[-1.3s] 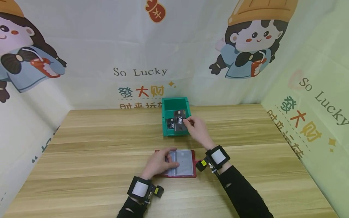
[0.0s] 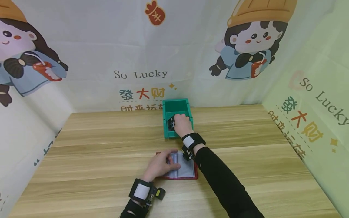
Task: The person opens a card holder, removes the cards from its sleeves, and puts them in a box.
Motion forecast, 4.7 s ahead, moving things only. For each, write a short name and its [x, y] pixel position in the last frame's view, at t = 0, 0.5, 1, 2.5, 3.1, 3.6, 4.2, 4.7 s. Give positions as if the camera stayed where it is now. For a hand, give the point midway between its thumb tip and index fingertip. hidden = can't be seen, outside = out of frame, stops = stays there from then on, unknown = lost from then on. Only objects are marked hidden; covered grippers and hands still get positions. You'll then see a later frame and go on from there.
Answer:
right hand: [171, 121] [170, 122] [170, 121] [176, 132] [179, 147] [179, 150] [180, 149] [182, 149]

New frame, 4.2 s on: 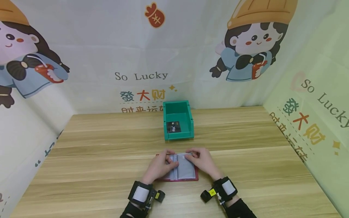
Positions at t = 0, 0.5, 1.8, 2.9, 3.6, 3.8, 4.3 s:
left hand: [172, 155] [172, 154] [171, 156] [159, 154] [171, 157] stops
right hand: [181, 151] [182, 150] [176, 159] [182, 153] stops

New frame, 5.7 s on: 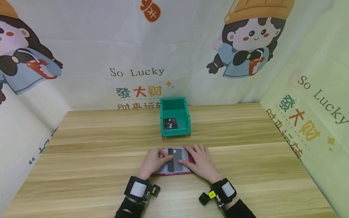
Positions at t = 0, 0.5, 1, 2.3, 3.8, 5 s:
plain black chip card: [175, 160] [171, 160] [167, 159] [166, 138] [175, 120] [171, 115]
left hand: [167, 155] [163, 154] [160, 153] [158, 129] [169, 118] [171, 123]

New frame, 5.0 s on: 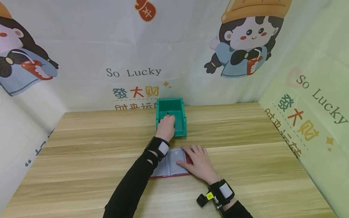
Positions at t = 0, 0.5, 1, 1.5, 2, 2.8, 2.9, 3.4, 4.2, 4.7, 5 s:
plain black chip card: [168, 116] [167, 120] [166, 123] stops
left hand: [169, 124] [171, 126] [171, 129] [172, 125] [171, 138] [163, 156] [163, 155] [161, 148] [153, 150] [166, 155] [166, 155]
right hand: [175, 151] [175, 151] [175, 151] [175, 151] [176, 151] [175, 150] [175, 150] [166, 160] [176, 152] stops

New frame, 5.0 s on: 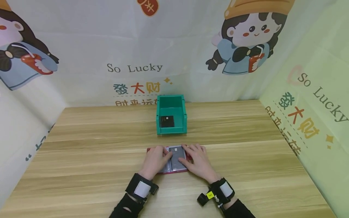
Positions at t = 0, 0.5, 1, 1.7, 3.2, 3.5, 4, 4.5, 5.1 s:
plain black chip card: [177, 158] [177, 158] [177, 158] [176, 158] [170, 154] [174, 154] [177, 125] [169, 115] [165, 119]
left hand: [166, 152] [167, 153] [167, 153] [167, 151] [160, 150] [164, 149] [168, 154] stops
right hand: [176, 149] [176, 149] [176, 149] [176, 149] [175, 150] [174, 150] [177, 126] [169, 115] [166, 118]

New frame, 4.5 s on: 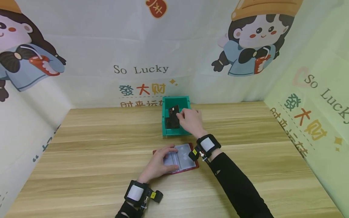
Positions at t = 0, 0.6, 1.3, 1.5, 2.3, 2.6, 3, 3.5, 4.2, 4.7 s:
plain black chip card: [174, 116] [170, 120] [170, 122] stops
left hand: [174, 156] [174, 156] [174, 156] [174, 156] [174, 154] [173, 153] [174, 152] [173, 153] [169, 145] [167, 147]
right hand: [175, 116] [171, 119] [171, 120] [171, 119] [179, 143] [180, 146] [180, 147] [180, 147] [179, 152] [174, 158]

